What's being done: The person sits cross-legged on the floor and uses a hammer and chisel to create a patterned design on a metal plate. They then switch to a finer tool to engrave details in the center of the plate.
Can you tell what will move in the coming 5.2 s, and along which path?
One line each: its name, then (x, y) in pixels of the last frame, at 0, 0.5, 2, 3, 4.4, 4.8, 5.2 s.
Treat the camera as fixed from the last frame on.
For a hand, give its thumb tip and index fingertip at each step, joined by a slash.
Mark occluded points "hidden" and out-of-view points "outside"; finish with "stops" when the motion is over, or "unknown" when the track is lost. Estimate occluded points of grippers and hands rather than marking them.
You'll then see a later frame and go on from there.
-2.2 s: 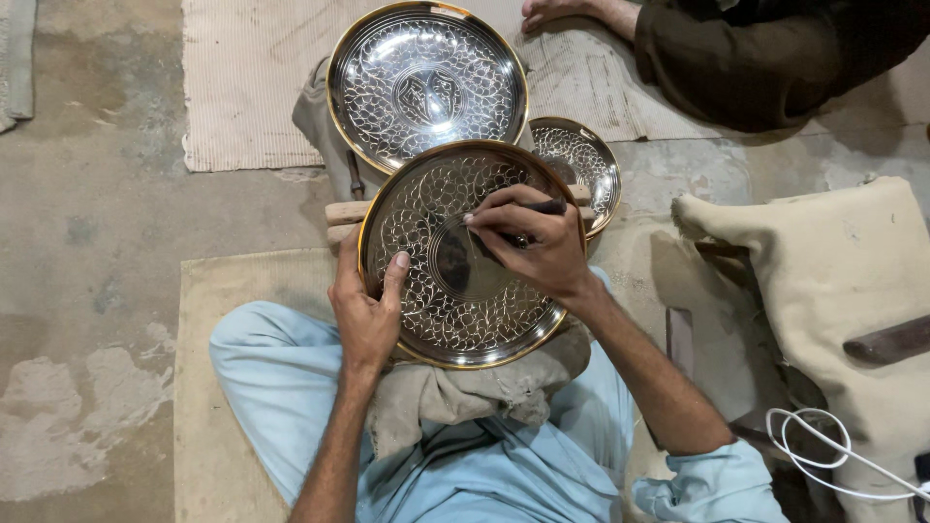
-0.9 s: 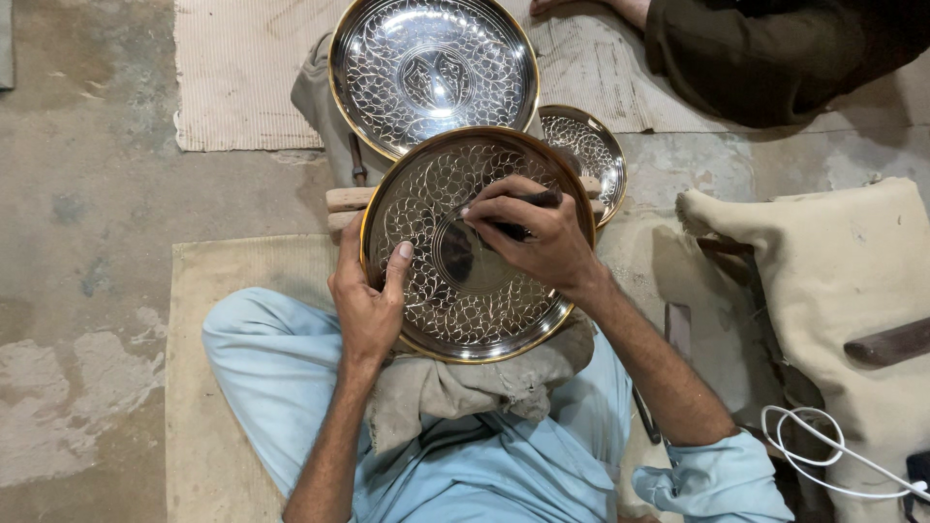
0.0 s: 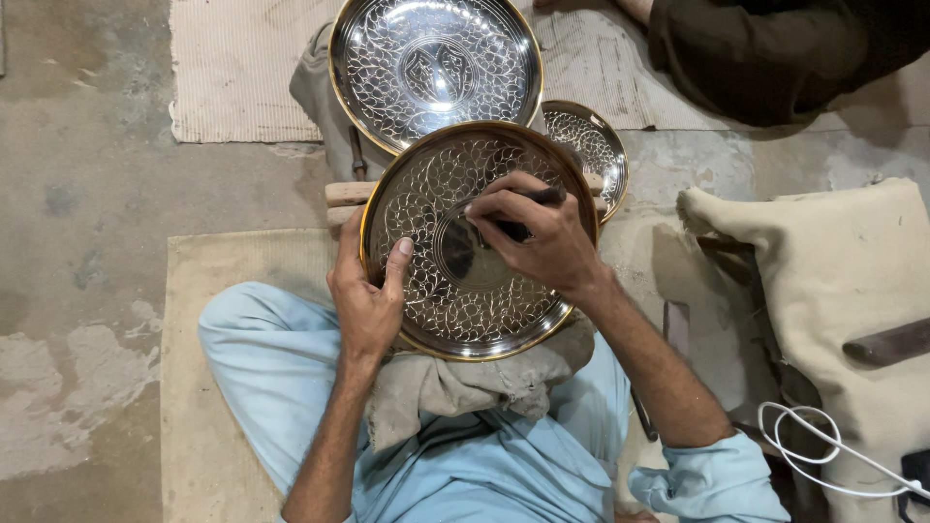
dark-handled engraving tool: (513, 203) (515, 207) (510, 197) (521, 207) (534, 230) (535, 238) (533, 246)
right hand: (474, 224)/(470, 212) (476, 225)/(473, 213) (473, 221)/(472, 211) (480, 224)/(478, 215) (490, 236)/(489, 227) (492, 242)/(492, 232) (492, 244)/(493, 236)

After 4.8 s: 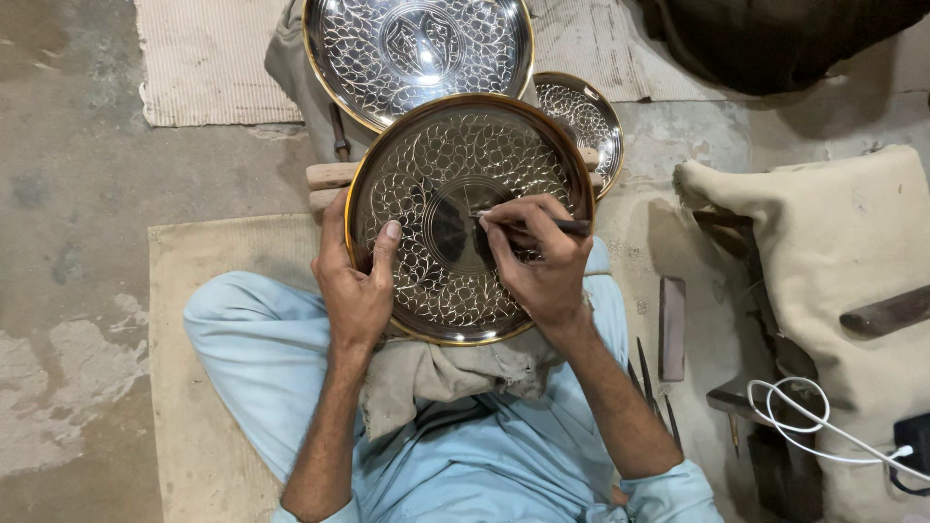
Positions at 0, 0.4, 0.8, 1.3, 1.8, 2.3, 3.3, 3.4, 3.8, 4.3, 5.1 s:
dark-handled engraving tool: (533, 221) (531, 229) (533, 236) (530, 239) (530, 242) (524, 251) stops
right hand: (489, 226)/(488, 215) (489, 228)/(490, 219) (491, 235)/(490, 227) (488, 240)/(489, 231) (488, 243)/(488, 236) (485, 256)/(484, 246) (482, 259)/(482, 251) (483, 265)/(483, 258) (486, 270)/(483, 260) (488, 274)/(481, 264) (495, 281)/(490, 273)

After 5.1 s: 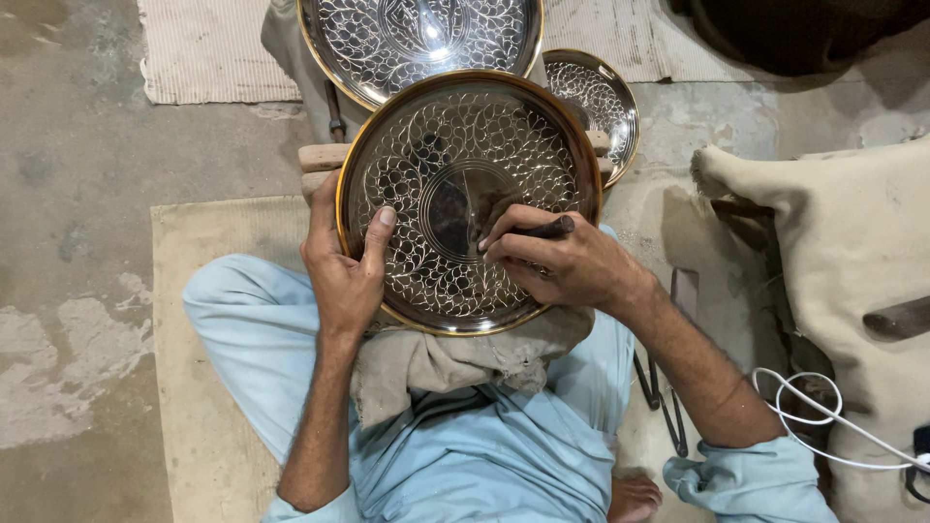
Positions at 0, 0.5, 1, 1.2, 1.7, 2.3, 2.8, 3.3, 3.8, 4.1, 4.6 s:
dark-handled engraving tool: (526, 235) (582, 201) (560, 186) (556, 188) (553, 186) (550, 189) (547, 189) (546, 187) (544, 188) (543, 187) (536, 188)
right hand: (501, 269)/(495, 260) (525, 218)/(524, 209) (518, 186)/(524, 169) (516, 187)/(523, 172) (514, 184)/(519, 171) (510, 187)/(515, 177) (507, 188)/(511, 178) (509, 186)/(512, 176) (504, 192)/(507, 180) stops

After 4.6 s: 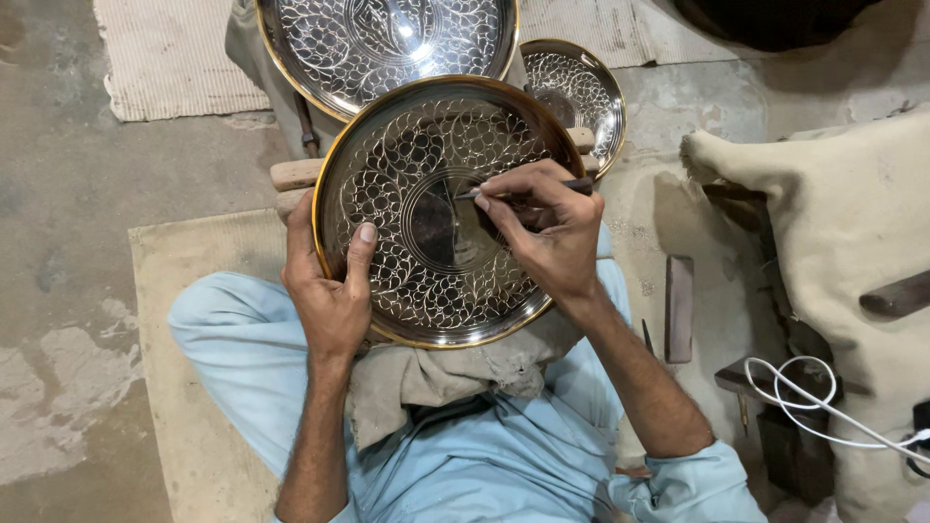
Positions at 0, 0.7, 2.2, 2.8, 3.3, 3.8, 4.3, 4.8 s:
dark-handled engraving tool: (525, 190) (525, 190) (520, 189) (522, 190) (524, 195) (524, 196) (531, 203) (536, 214)
right hand: (486, 201)/(488, 188) (484, 202)/(485, 190) (485, 211)/(482, 199) (483, 215)/(482, 203) (486, 221)/(487, 212) (488, 222)/(488, 211) (492, 228)/(492, 217) (495, 233)/(495, 225)

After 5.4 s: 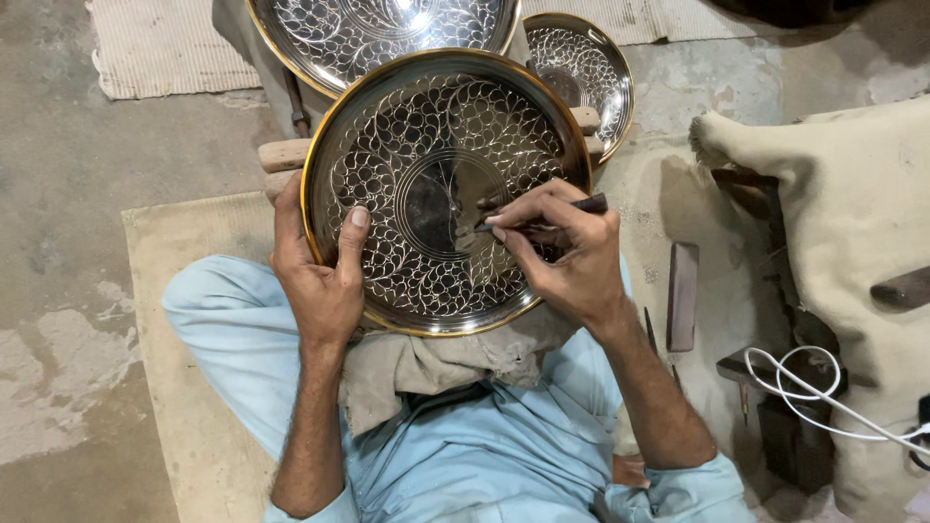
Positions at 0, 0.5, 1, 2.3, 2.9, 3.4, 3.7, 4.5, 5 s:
dark-handled engraving tool: (541, 215) (543, 223) (543, 231) (584, 196) (531, 143) stops
right hand: (497, 226)/(497, 215) (501, 230)/(500, 220) (501, 235)/(501, 224) (520, 200)/(516, 194) (481, 170)/(474, 159) (475, 172)/(473, 159) (479, 173)/(473, 163) (481, 176)/(475, 168) (487, 184)/(477, 175)

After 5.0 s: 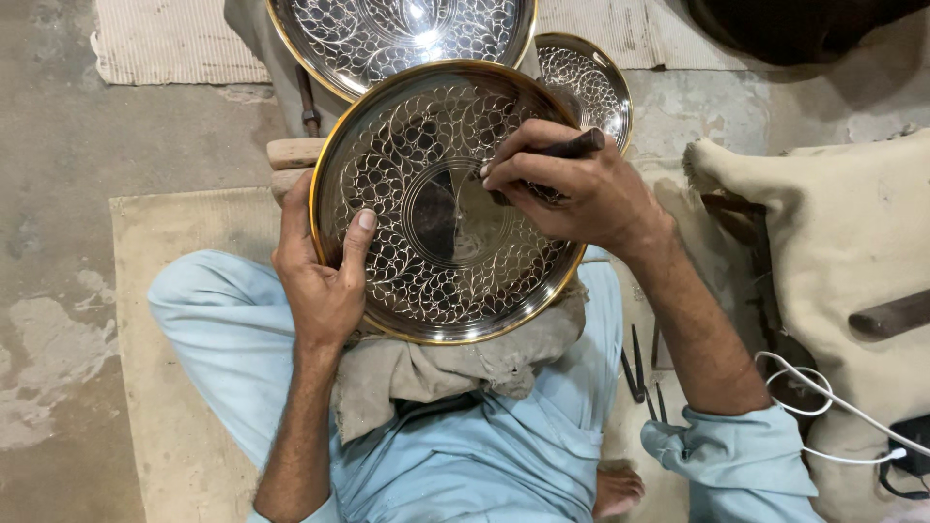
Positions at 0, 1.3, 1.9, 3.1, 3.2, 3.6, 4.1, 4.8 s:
dark-handled engraving tool: (542, 157) (548, 158) (552, 161) (571, 210) (570, 212) stops
right hand: (499, 192)/(491, 183) (512, 198)/(504, 186) (515, 197)/(508, 189) (523, 210)/(529, 195) (523, 209)/(527, 197) stops

